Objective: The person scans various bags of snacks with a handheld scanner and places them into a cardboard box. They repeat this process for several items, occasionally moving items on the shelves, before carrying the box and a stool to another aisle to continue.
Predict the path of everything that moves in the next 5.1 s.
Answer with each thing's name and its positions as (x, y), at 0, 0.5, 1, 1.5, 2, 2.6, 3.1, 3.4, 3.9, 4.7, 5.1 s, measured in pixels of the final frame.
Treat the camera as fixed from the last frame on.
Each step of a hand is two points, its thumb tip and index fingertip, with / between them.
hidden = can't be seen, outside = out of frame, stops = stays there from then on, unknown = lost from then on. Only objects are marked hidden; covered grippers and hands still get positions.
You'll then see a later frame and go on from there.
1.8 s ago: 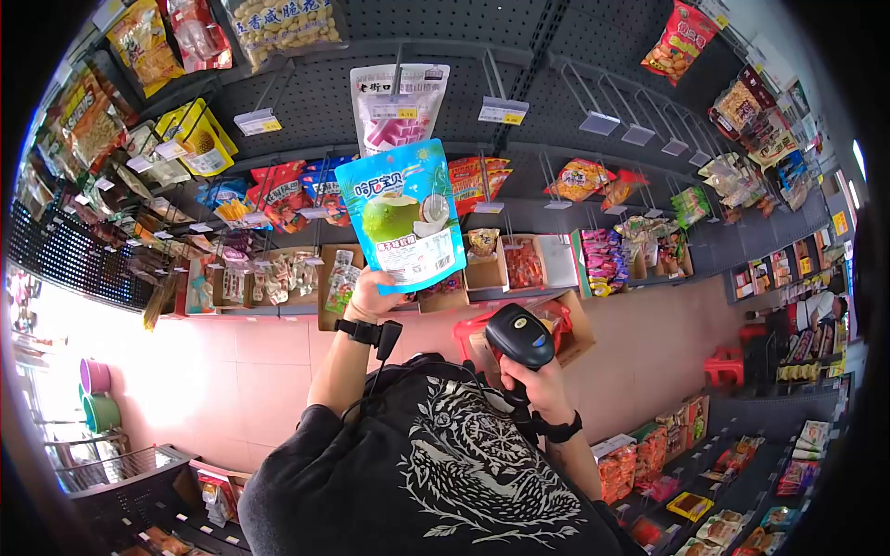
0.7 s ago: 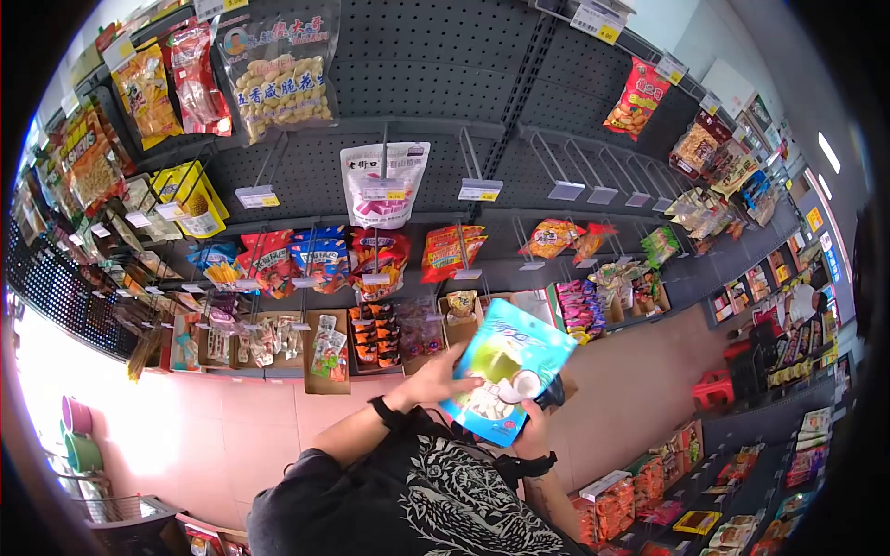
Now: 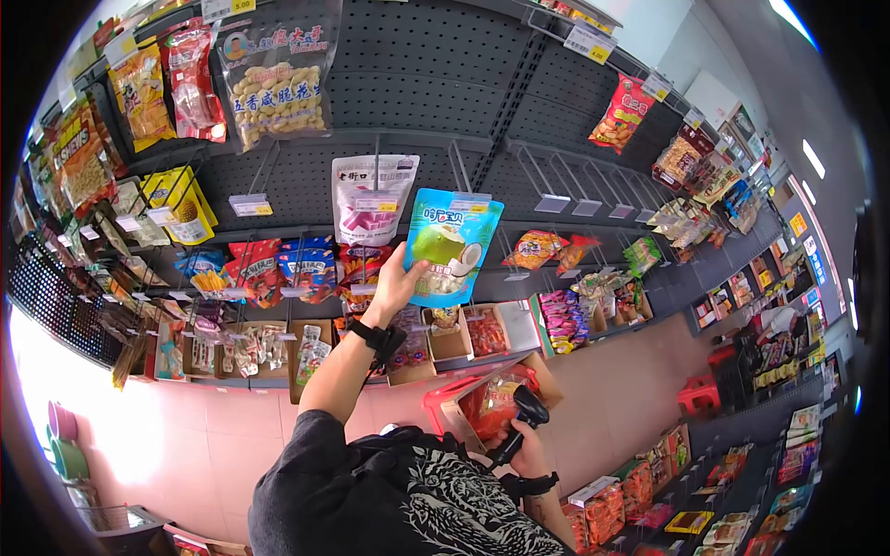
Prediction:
blue coconut snack pouch: (449, 247) (449, 214) (437, 184) stops
black handheld barcode scanner: (527, 410) (529, 414) (572, 460) (609, 477) (621, 453) (618, 418) (617, 433) (622, 429) (625, 418) (573, 425) (570, 421)
clear bag of yellow crisps: (498, 393) (498, 393) (498, 393) (499, 391) (513, 403) (534, 325) (535, 374) (532, 368) (517, 301) (521, 251) (525, 246)
left hand: (426, 262)/(421, 246) (430, 225)/(419, 213) (460, 325)/(461, 318) (492, 400)/(472, 395) (499, 413)/(490, 413) (506, 347)/(510, 349) (558, 359)/(568, 362) (556, 357)/(563, 362) (485, 304)/(481, 308) (483, 247)/(485, 251) (487, 251)/(490, 255)
right hand: (514, 421)/(509, 421) (518, 424)/(515, 419) (562, 465)/(558, 458) (603, 482)/(598, 478) (616, 458)/(611, 454) (612, 436)/(606, 430) (614, 458)/(608, 448) (618, 450)/(614, 445) (618, 433)/(612, 425) (562, 436)/(559, 427) (558, 433)/(554, 425)

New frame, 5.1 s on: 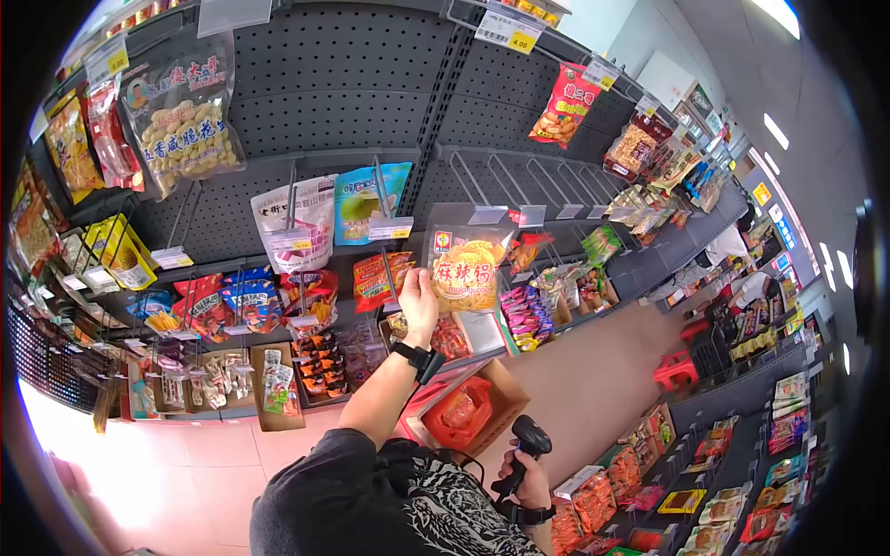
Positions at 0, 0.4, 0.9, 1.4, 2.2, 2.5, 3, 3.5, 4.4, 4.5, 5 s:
black handheld barcode scanner: (530, 439) (535, 440) (536, 440) (536, 441) (563, 457) (580, 474) (592, 467) (583, 425) (550, 399) (549, 396) (565, 390)
clear bag of yellow crisps: (466, 260) (466, 258) (464, 257) (449, 226) (433, 199) stops
clear bag of yellow crisps: (460, 409) (460, 409) (460, 409) (460, 409) (460, 409) (449, 411) (466, 403) (485, 413) (479, 433) (482, 433) (486, 427)
red plastic bag: (460, 413) (460, 413) (460, 413) (460, 413) (460, 413) (460, 413) (460, 413) (502, 415) (488, 431) (488, 433) (494, 423)
left hand: (422, 271)/(427, 274) (424, 273)/(430, 276) (426, 272)/(430, 275) (415, 240)/(418, 242) (468, 416)/(466, 417) (444, 418)/(434, 424) (460, 413)/(454, 418) (497, 415)/(494, 416) (497, 439)/(497, 422) (501, 443)/(502, 426) (510, 449)/(516, 431)
right hand: (518, 453)/(514, 443) (524, 452)/(519, 444) (526, 453)/(520, 445) (526, 453)/(520, 446) (556, 466)/(551, 462) (575, 481)/(569, 481) (588, 473)/(582, 472) (578, 434)/(571, 430) (548, 407)/(545, 408) (545, 406)/(541, 407) (561, 402)/(554, 401)

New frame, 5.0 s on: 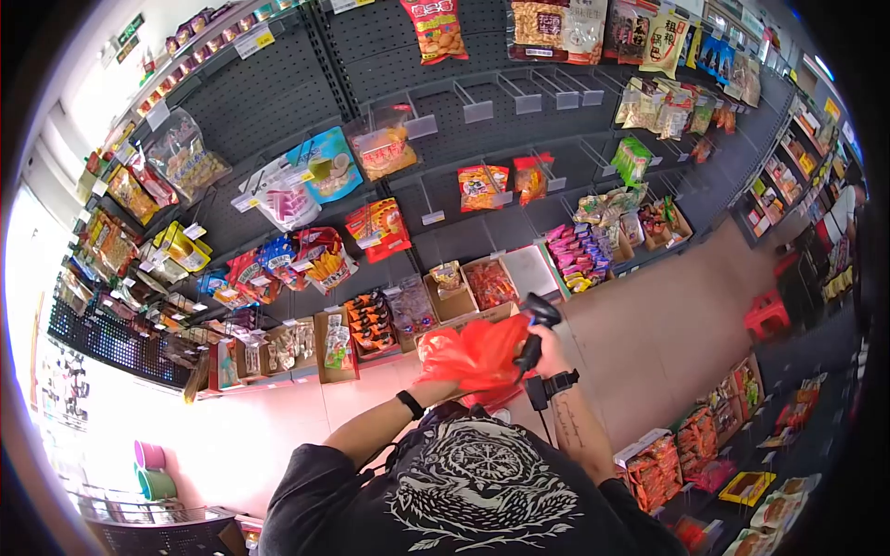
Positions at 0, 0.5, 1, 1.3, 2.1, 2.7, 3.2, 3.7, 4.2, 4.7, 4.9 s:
black handheld barcode scanner: (540, 314) (553, 314) (562, 319) (572, 323) (503, 363) (478, 397) (493, 358) (460, 379) (456, 388) (463, 385) (468, 388)
clear bag of yellow crisps: (439, 349) (479, 367) (481, 357) (487, 359) (357, 355) (352, 365) (372, 280) (396, 197) (392, 195) (382, 175) (389, 171)
left hand: (471, 379)/(480, 359) (456, 380)/(464, 371) (463, 369)/(465, 359) (470, 360)/(474, 354) (321, 280)/(329, 286) (320, 301)/(329, 306) (341, 276)/(346, 278) (361, 174)/(368, 183) (352, 155)/(356, 154) (344, 152)/(350, 151) (348, 145)/(354, 146)
right hand: (532, 328)/(527, 327) (546, 324)/(536, 313) (555, 328)/(544, 319) (564, 326)/(556, 316) (499, 391)/(490, 377) (477, 421)/(467, 395) (481, 383)/(480, 373) (443, 396)/(450, 386) (436, 403)/(445, 394) (442, 399)/(450, 390) (447, 402)/(455, 393)

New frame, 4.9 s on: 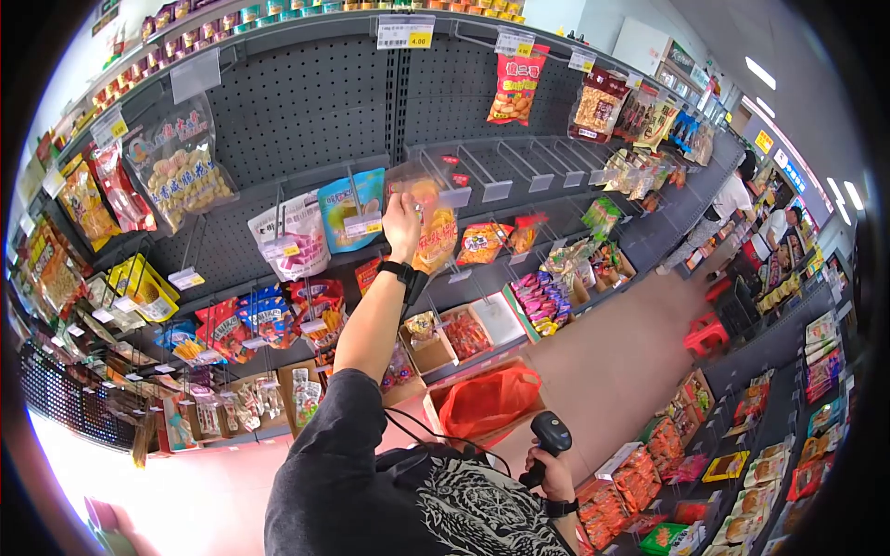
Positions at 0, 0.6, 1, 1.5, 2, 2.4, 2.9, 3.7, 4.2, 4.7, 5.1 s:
black handheld barcode scanner: (549, 435) (551, 442) (487, 390) (412, 527) (442, 540) outside outside outside outside outside outside
clear bag of yellow crisps: (434, 227) (418, 208) stops
red plastic bag: (488, 399) (488, 399) (488, 399) (482, 403) (540, 403) (564, 406) (498, 418) (403, 444) (357, 491) (284, 517) (202, 512)
open cardboard box: (485, 402) (485, 402) (485, 402) (481, 408) (528, 409) (557, 411) (493, 419) (401, 448) (356, 493) (284, 518) (205, 516)
left hand: (408, 194)/(408, 196) (464, 364)/(464, 349) (483, 426)/(474, 408) (429, 533)/(429, 541) (460, 543)/(463, 551) outside outside outside outside outside outside
right hand: (533, 452)/(535, 442) (537, 451)/(538, 447) (523, 417)/(525, 403) (522, 387)/(522, 382) (571, 422)/(568, 418) (585, 437)/(585, 432) (546, 418)/(547, 420) (483, 413)/(483, 409) (419, 457)/(421, 449) (334, 507)/(332, 497) (247, 511)/(245, 505)

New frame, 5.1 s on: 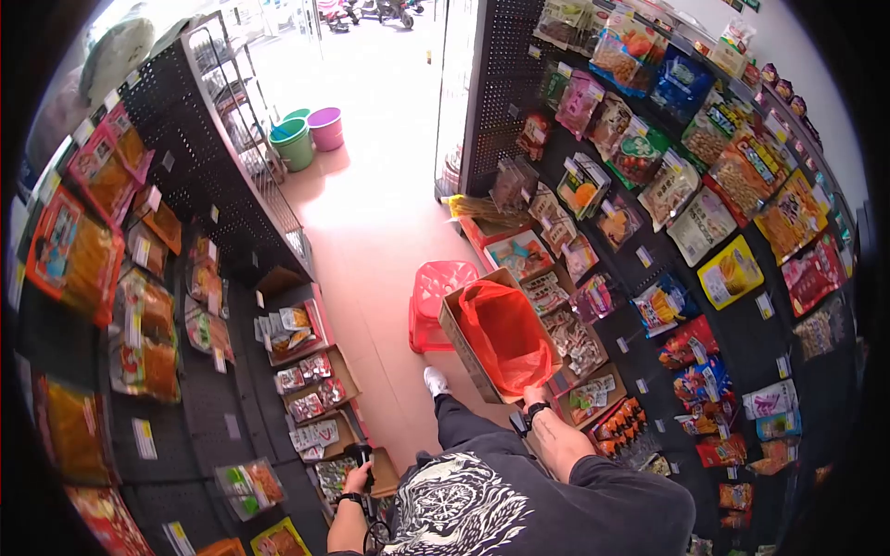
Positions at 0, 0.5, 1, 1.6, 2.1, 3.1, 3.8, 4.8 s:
black handheld barcode scanner: (359, 456) (320, 356) (308, 261) (311, 249) (311, 239) (309, 218) (333, 187) (438, 141)
red plastic bag: (505, 335) (479, 266) (437, 226) (417, 201) (420, 188) (414, 147) (407, 126) (407, 126)
open cardboard box: (498, 336) (481, 303) (458, 280) (450, 259) (449, 244) (427, 193) (403, 172) (403, 172)
left hand: (369, 462)/(372, 470) (330, 365)/(331, 375) (311, 269)/(305, 279) (314, 256)/(311, 265) (314, 246)/(310, 256) (312, 220)/(306, 233) (330, 194)/(325, 201) (415, 144)/(423, 140)
right hand: (524, 389)/(526, 383) (501, 347)/(504, 344) (455, 331)/(458, 331) (456, 310)/(457, 317) (459, 296)/(461, 299) (436, 210)/(446, 218) (413, 263)/(409, 266) (416, 141)/(428, 140)

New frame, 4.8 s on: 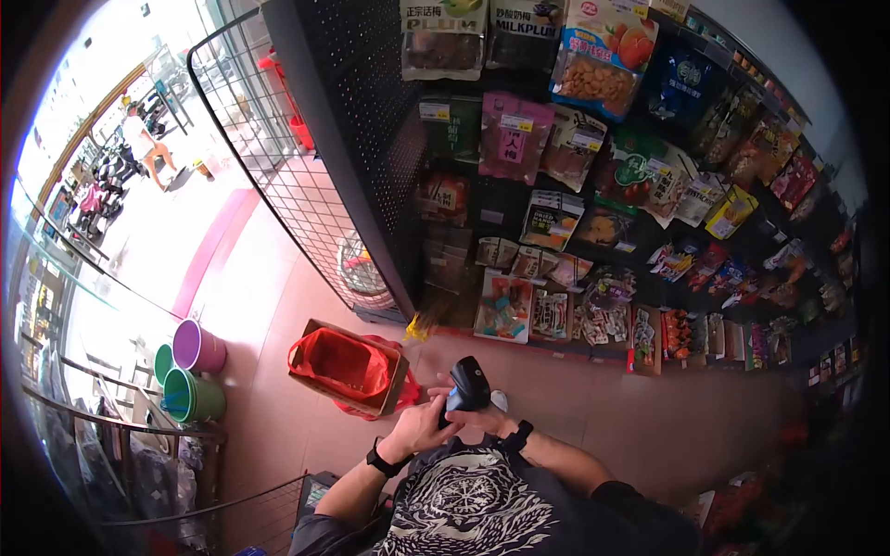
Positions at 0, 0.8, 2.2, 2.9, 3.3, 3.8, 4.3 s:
black handheld barcode scanner: (467, 385) (615, 317) (604, 309) (538, 383) (497, 384) (424, 326) (425, 286)
green-topped raisin pouch: (449, 126) (446, 131) (441, 226) (398, 408) (351, 432) (292, 360) (310, 346)
left hand: (461, 424)/(446, 400) (430, 142)/(419, 145) (439, 231)/(449, 223) (365, 376)/(388, 364) (325, 400)/(342, 389) (269, 357)/(274, 353) (306, 369)/(308, 368)
right hand: (451, 416)/(442, 387) (595, 334)/(599, 312) (583, 338)/(578, 322) (552, 405)/(537, 387) (513, 405)/(496, 389) (431, 349)/(422, 334) (425, 308)/(424, 305)

